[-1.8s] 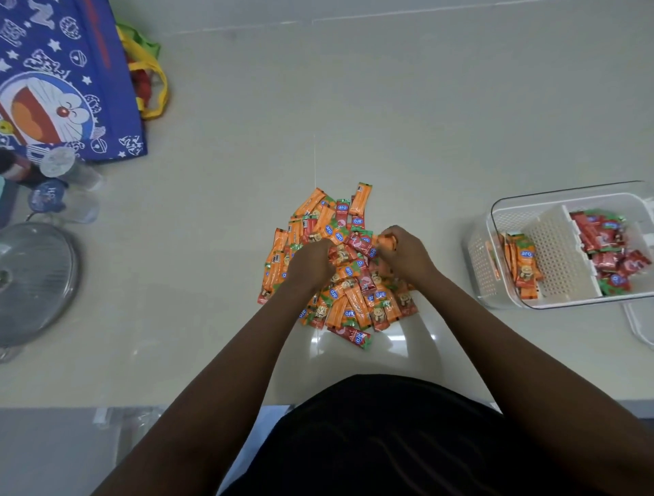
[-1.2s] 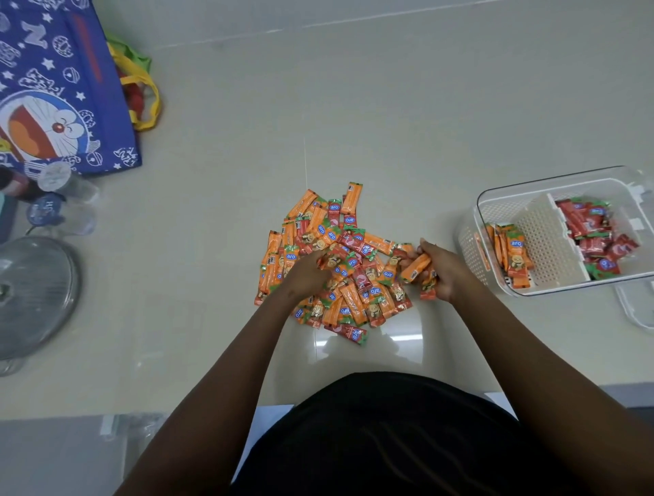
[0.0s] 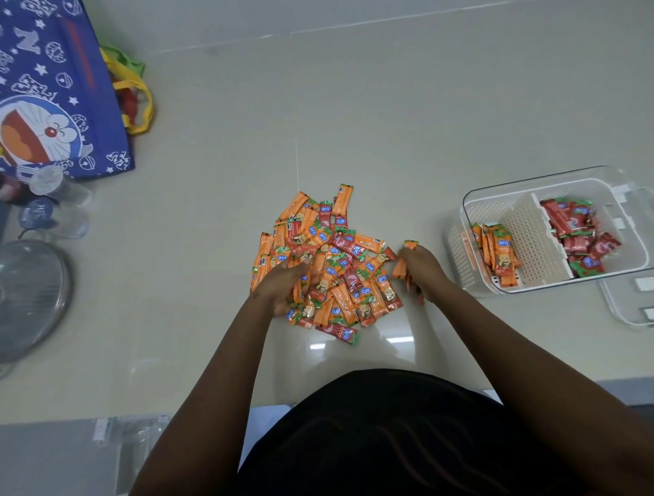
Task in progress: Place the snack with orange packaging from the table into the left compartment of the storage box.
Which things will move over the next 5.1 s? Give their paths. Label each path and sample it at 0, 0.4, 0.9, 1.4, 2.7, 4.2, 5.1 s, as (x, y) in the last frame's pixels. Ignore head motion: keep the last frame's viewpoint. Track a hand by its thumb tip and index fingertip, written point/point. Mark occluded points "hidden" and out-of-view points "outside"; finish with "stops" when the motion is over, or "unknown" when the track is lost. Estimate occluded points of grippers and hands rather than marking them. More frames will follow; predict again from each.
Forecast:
bunch of orange snack packets: (405, 266) (394, 262) (391, 254) (388, 257) (380, 282) (480, 241) hidden
bunch of orange snack packets: (299, 283) (320, 272) (300, 278) (320, 271) (316, 274) (409, 276) (520, 228)
left hand: (311, 260)/(312, 262) (342, 278)/(321, 267) (306, 261)/(308, 263) (337, 278)/(324, 270) (322, 279)/(312, 270) (420, 260)/(422, 262) (530, 219)/(535, 223)
right hand: (404, 252)/(403, 261) (388, 244)/(385, 259) (385, 261)/(380, 254) (382, 264)/(391, 257) (371, 276)/(373, 275) (472, 247)/(482, 229) (565, 254)/(575, 233)

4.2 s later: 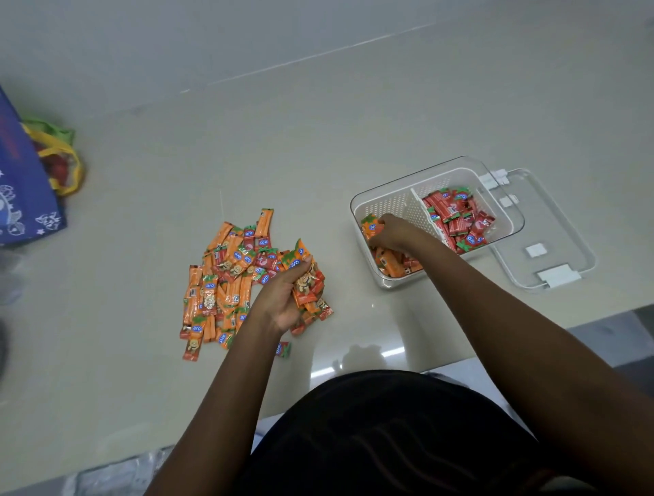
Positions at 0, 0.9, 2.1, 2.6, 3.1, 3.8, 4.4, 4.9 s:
bunch of orange snack packets: (306, 278) (397, 219) hidden hidden hidden hidden hidden hidden
bunch of orange snack packets: hidden hidden hidden (308, 293) (313, 284) (294, 278) (312, 294) (307, 307)
bunch of orange snack packets: hidden hidden hidden hidden hidden (230, 312) (240, 314) (256, 317)
left hand: (314, 262)/(314, 264) (403, 210)/(407, 213) (309, 251)/(315, 247) (248, 302)/(250, 299) (264, 306)/(254, 297) (241, 312)/(241, 305) (244, 313)/(246, 312) (256, 326)/(250, 317)
right hand: (370, 243)/(381, 227) (438, 235)/(442, 216) (361, 239)/(356, 225) (310, 303)/(312, 291) (317, 291)/(319, 293) (285, 292)/(293, 270) (304, 295)/(300, 292) (300, 314)/(310, 302)

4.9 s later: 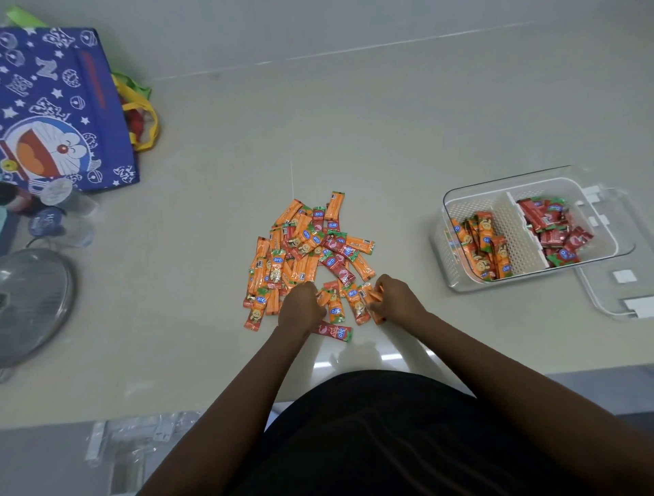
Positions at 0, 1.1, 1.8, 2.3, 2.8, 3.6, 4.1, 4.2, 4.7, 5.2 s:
bunch of orange snack packets: (375, 297) (363, 257) (387, 251) (369, 231) (367, 253) (343, 271) (293, 263) (296, 262) (329, 272) (466, 223)
bunch of orange snack packets: (322, 298) (326, 293) (330, 298) (300, 275) (245, 257) (229, 268) (222, 260) (230, 252) (232, 247) (345, 254)
left hand: (322, 306)/(315, 297) (339, 296)/(319, 291) (332, 303)/(316, 299) (308, 264)/(305, 261) (260, 259)/(257, 264) (236, 260)/(244, 259) (237, 252)/(232, 260) (243, 248)/(238, 254) (244, 245)/(243, 252) (348, 236)/(354, 237)
right hand: (368, 303)/(377, 291) (355, 266)/(367, 254) (381, 251)/(380, 247) (363, 245)/(368, 230) (360, 257)/(365, 256) (318, 264)/(330, 269) (287, 265)/(302, 263) (291, 268)/(304, 261) (319, 265)/(323, 267) (455, 224)/(458, 222)

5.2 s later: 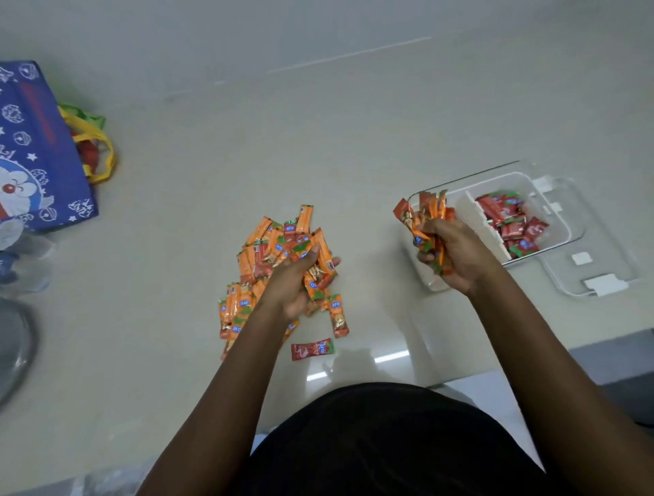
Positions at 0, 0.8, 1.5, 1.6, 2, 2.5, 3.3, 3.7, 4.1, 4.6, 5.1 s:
bunch of orange snack packets: (429, 227) (448, 243) hidden hidden hidden hidden hidden hidden hidden hidden hidden
bunch of orange snack packets: (318, 268) (401, 253) (456, 239) (473, 234) (469, 247) hidden hidden hidden hidden hidden hidden
bunch of orange snack packets: hidden hidden hidden hidden hidden hidden (281, 323) (276, 294) (260, 289) (280, 284) (287, 303)
bunch of orange snack packets: hidden hidden hidden hidden hidden hidden (220, 312) (217, 320) (199, 304) (227, 297) (187, 311)
left hand: (318, 250)/(326, 250) (404, 241)/(400, 242) (461, 235)/(452, 234) (472, 229)/(481, 229) (445, 223)/(453, 211) (269, 302)/(271, 295) (248, 331)/(222, 317) (230, 333)/(225, 336) (205, 315)/(208, 306) (241, 302)/(231, 303) (187, 304)/(202, 300)
right hand: (420, 228)/(422, 227) (452, 247)/(452, 237) (535, 210)/(533, 197) (535, 211)/(534, 198) (483, 213)/(481, 201) (327, 288)/(321, 278) (290, 332)/(287, 326) (277, 303)/(279, 301) (256, 302)/(267, 291) (275, 288)/(278, 289) (287, 312)/(292, 301)

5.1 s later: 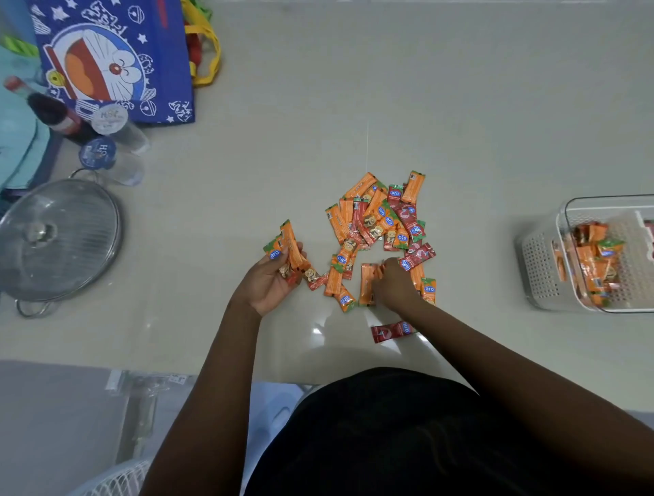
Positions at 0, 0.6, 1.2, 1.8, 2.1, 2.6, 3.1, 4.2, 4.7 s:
bunch of orange snack packets: (377, 273) (378, 274) (347, 254) (376, 249) (354, 251) (412, 264) (435, 275) (430, 285) (637, 237)
bunch of orange snack packets: (288, 254) (277, 262) (288, 269) (288, 262) (303, 259) (317, 264) (320, 266) (347, 284) (475, 264)
left hand: (294, 248)/(302, 246) (287, 247)/(290, 245) (299, 280)/(304, 254) (301, 258)/(286, 274) (311, 267)/(291, 257) (322, 263)/(318, 264) (323, 272)/(308, 264) (355, 286)/(336, 279) (500, 253)/(483, 255)
right hand: (377, 282)/(382, 272) (368, 262)/(366, 262) (339, 251)/(358, 251) (367, 253)/(367, 252) (350, 268)/(360, 258) (400, 258)/(396, 252) (430, 271)/(420, 264) (420, 285)/(424, 288) (627, 229)/(626, 229)

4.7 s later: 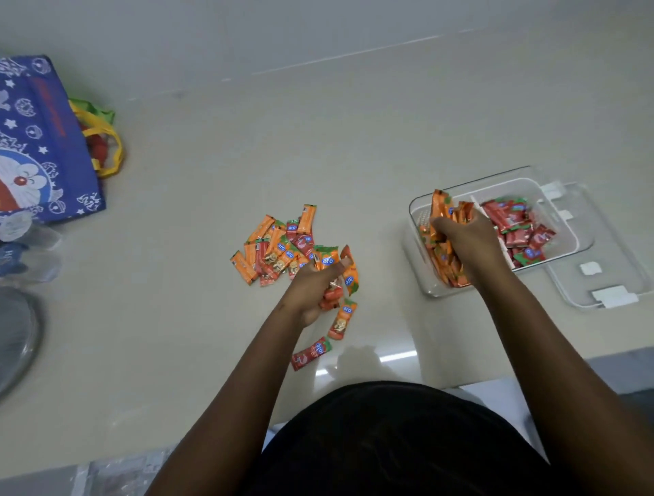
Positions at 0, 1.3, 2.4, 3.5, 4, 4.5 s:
bunch of orange snack packets: (336, 275) (465, 238) hidden hidden hidden hidden
bunch of orange snack packets: hidden hidden (316, 290) (306, 210) (313, 218) (331, 273)
bunch of orange snack packets: hidden hidden (240, 265) (234, 240) (255, 220) (250, 218)
left hand: (352, 261)/(342, 265) (473, 232)/(444, 212) (231, 283)/(234, 277) (240, 248)/(238, 254) (264, 226)/(255, 221) (257, 217)/(258, 227)
right hand: (437, 216)/(440, 216) (534, 204)/(532, 196) (316, 290)/(321, 275) (299, 214)/(316, 212) (310, 216)/(312, 211) (326, 290)/(322, 280)

